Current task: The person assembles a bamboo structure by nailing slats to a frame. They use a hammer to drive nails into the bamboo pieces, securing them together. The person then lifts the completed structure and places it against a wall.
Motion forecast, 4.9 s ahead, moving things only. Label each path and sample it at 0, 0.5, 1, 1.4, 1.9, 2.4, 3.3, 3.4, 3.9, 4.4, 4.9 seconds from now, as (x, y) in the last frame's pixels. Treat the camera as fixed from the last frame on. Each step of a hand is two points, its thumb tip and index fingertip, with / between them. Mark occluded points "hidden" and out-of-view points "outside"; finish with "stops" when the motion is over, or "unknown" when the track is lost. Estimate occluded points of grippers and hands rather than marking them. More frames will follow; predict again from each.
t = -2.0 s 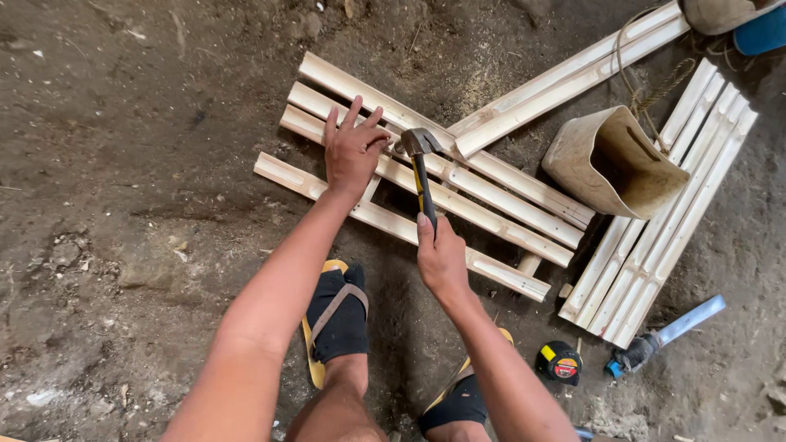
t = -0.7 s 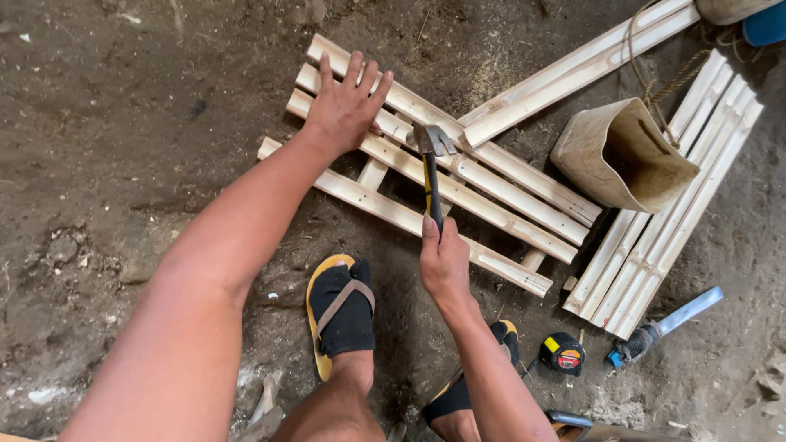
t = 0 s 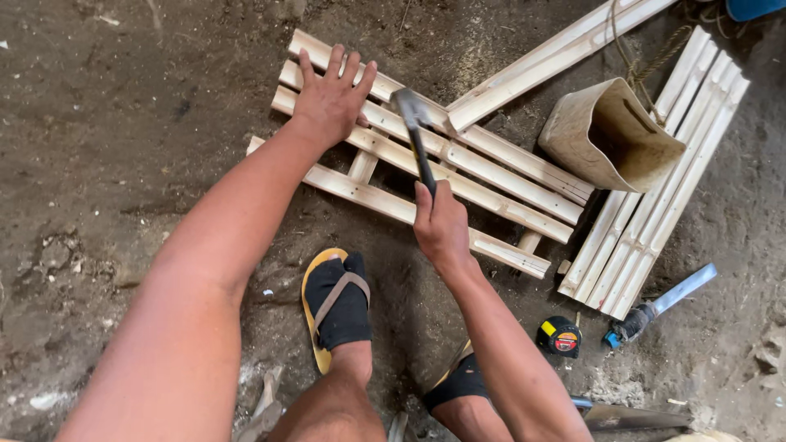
claw hammer with yellow and black handle: (419, 145) (407, 142) (409, 145) (484, 223) (446, 244) (458, 251) stops
pale split bamboo slat: (540, 52) (540, 52) (540, 52) (540, 52) (581, 75) (544, 113) (562, 22) (549, 64) (541, 158) (515, 208) (455, 196)
brownish split bamboo slat: (561, 61) (561, 61) (561, 61) (561, 61) (564, 70) (501, 90) (384, 50) (406, 31) stops
left hand: (364, 114)/(373, 58) (366, 118)/(375, 63) (365, 121)/(374, 65) (423, 107)/(420, 67) (485, 120)/(487, 82) (459, 124)/(466, 124) (499, 41)/(489, 25) (510, 57)/(501, 63) (484, 171)/(487, 169) (448, 209)/(497, 189) (414, 200)/(432, 175)
right hand: (420, 185)/(430, 193) (419, 191)/(434, 198) (417, 192)/(428, 194) (521, 269)/(539, 263) (498, 273)/(512, 259) (533, 241)/(532, 235) (521, 168)/(516, 167) (523, 166)/(515, 166) (508, 187)/(495, 183) (501, 295)/(510, 280) (542, 251)/(558, 237)

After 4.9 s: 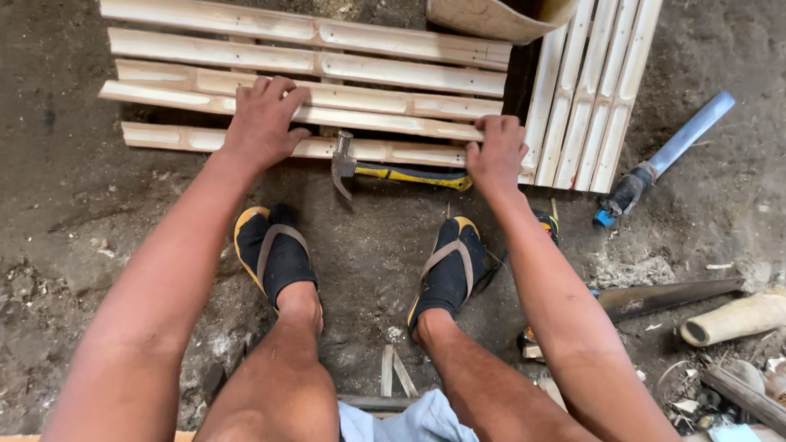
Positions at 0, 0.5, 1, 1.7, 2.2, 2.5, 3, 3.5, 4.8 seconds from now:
claw hammer with yellow and black handle: (391, 174) (391, 174) (391, 174) (391, 174) (391, 174) (391, 174) (391, 174) (396, 190) (500, 166)
pale split bamboo slat: (301, 113) (309, 124) (283, 116) (321, 121) stops
left hand: (301, 137)/(305, 102) (328, 136)/(331, 111) (356, 111)/(371, 103) (499, 12)/outside (508, 17)/outside (506, 15)/outside (508, 28)/(506, 19) (401, 111)/(399, 100) (465, 132)/(467, 129)
right hand: (474, 146)/(483, 124) (455, 145)/(466, 136) (472, 112)/(476, 108) (529, 38)/(522, 39) (510, 53)/(501, 52) (522, 56)/(511, 56) (465, 122)/(460, 118) (428, 213)/(436, 189) (510, 208)/(503, 214)

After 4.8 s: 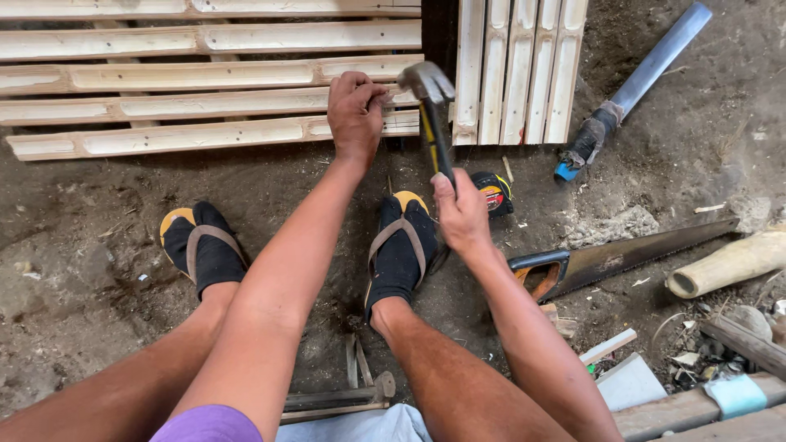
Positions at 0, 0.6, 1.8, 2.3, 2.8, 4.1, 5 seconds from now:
claw hammer with yellow and black handle: (434, 129) (428, 131) (419, 121) (433, 120) (441, 49) (267, 101) (296, 124)
left hand: (386, 95)/(386, 92) (382, 103)/(383, 91) (373, 105)/(368, 99) (370, 100)/(367, 93) (383, 5)/outside (89, 36)/outside (229, 101)/(237, 99)
right hand: (436, 176)/(436, 183) (432, 174)/(438, 187) (425, 169)/(436, 177) (432, 166)/(440, 169) (444, 107)/(435, 135) (276, 150)/(306, 170) (287, 170)/(309, 175)

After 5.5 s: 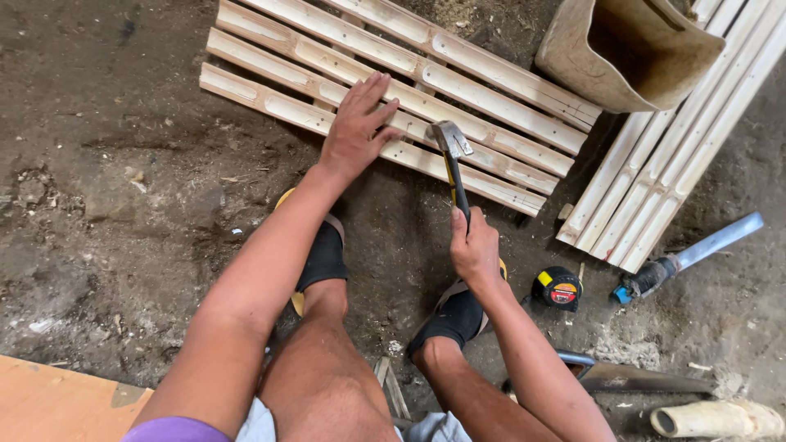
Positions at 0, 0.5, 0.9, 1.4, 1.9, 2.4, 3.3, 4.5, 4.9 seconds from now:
claw hammer with yellow and black handle: (454, 172) (454, 174) (458, 164) (483, 182) (441, 167) (468, 149) (597, 144) (457, 119) (406, 121)
left hand: (407, 130)/(401, 99) (398, 137)/(394, 111) (400, 130)/(394, 116) (393, 133)/(392, 121) (380, 125)/(390, 114) (395, 120)/(400, 108) (592, 76)/(589, 72) (403, 29)/(406, 13) (325, 86)/(327, 86)
right hand: (455, 210)/(460, 223) (456, 213)/(461, 228) (462, 217)/(466, 232) (471, 218)/(462, 218) (451, 213)/(462, 215) (478, 195)/(475, 211) (632, 180)/(599, 194) (475, 168)/(470, 195) (398, 161)/(415, 184)

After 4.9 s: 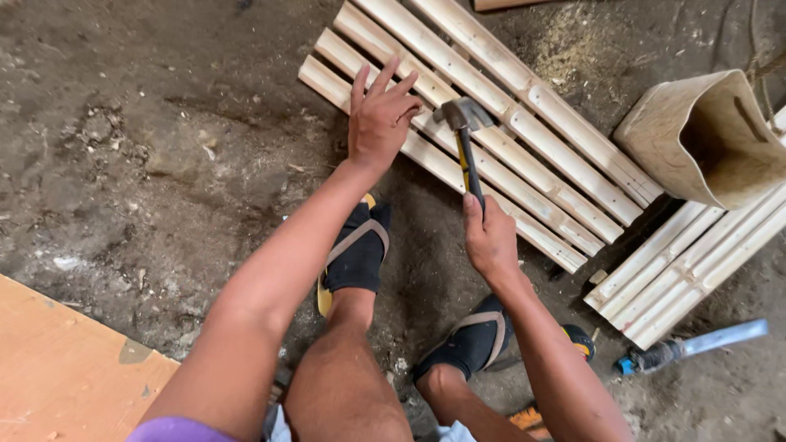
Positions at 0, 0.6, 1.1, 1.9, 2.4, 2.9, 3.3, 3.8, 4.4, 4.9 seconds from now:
claw hammer with yellow and black handle: (467, 153) (463, 147) (493, 149) (450, 153) (458, 143) (462, 216) (523, 258) stops
slatted bamboo panel (tan): (481, 129) (481, 129) (481, 129) (481, 129) (481, 129) (481, 129) (483, 132) (614, 136) (701, 275) (710, 255)
pale split bamboo slat: (457, 145) (457, 145) (457, 145) (457, 145) (457, 145) (457, 145) (471, 152) hidden hidden hidden
left hand: (413, 107)/(415, 107) (416, 114)/(420, 111) (391, 123)/(396, 86) (394, 123)/(400, 87) (392, 125)/(398, 87) (409, 122)/(416, 93) (500, 209)/(518, 179) (578, 224)/(577, 193) (687, 258)/(690, 254) (665, 218)/(653, 200)
right hand: (467, 196)/(473, 220) (460, 200)/(463, 219) (470, 210)/(464, 209) (454, 197)/(466, 209) (461, 188)/(468, 200) (478, 252)/(491, 247) (504, 231)/(529, 194) (691, 211)/(685, 196) (767, 324)/(740, 321) (765, 308)/(741, 309)

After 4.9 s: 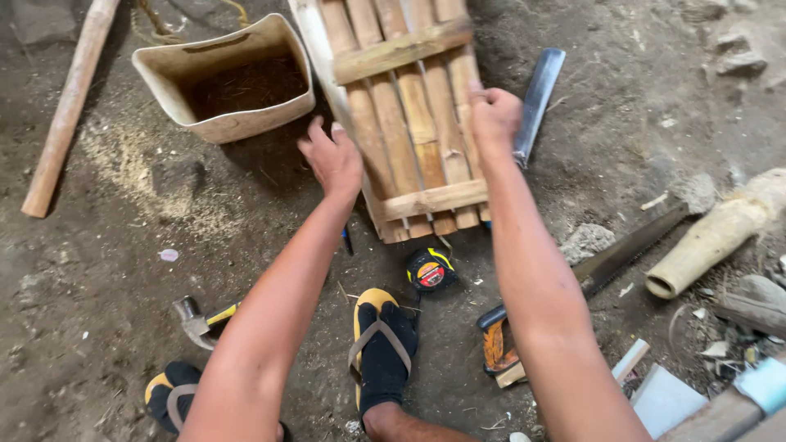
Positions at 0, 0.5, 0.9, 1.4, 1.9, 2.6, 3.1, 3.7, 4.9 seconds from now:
slatted bamboo panel (tan): (409, 98) (522, 88) (428, 37) (378, 18) outside hidden hidden hidden hidden
slatted bamboo panel (greenish): (314, 43) (409, 89) (382, 37) (353, 20) outside hidden hidden hidden hidden
left hand: (343, 126)/(328, 123) (404, 105)/(391, 104) (439, 108)/(408, 101) (374, 138)/(384, 135) outside unknown
right hand: (475, 84)/(472, 103) (593, 36)/(593, 58) (455, 85)/(463, 100) (398, 132)/(436, 97) outside unknown

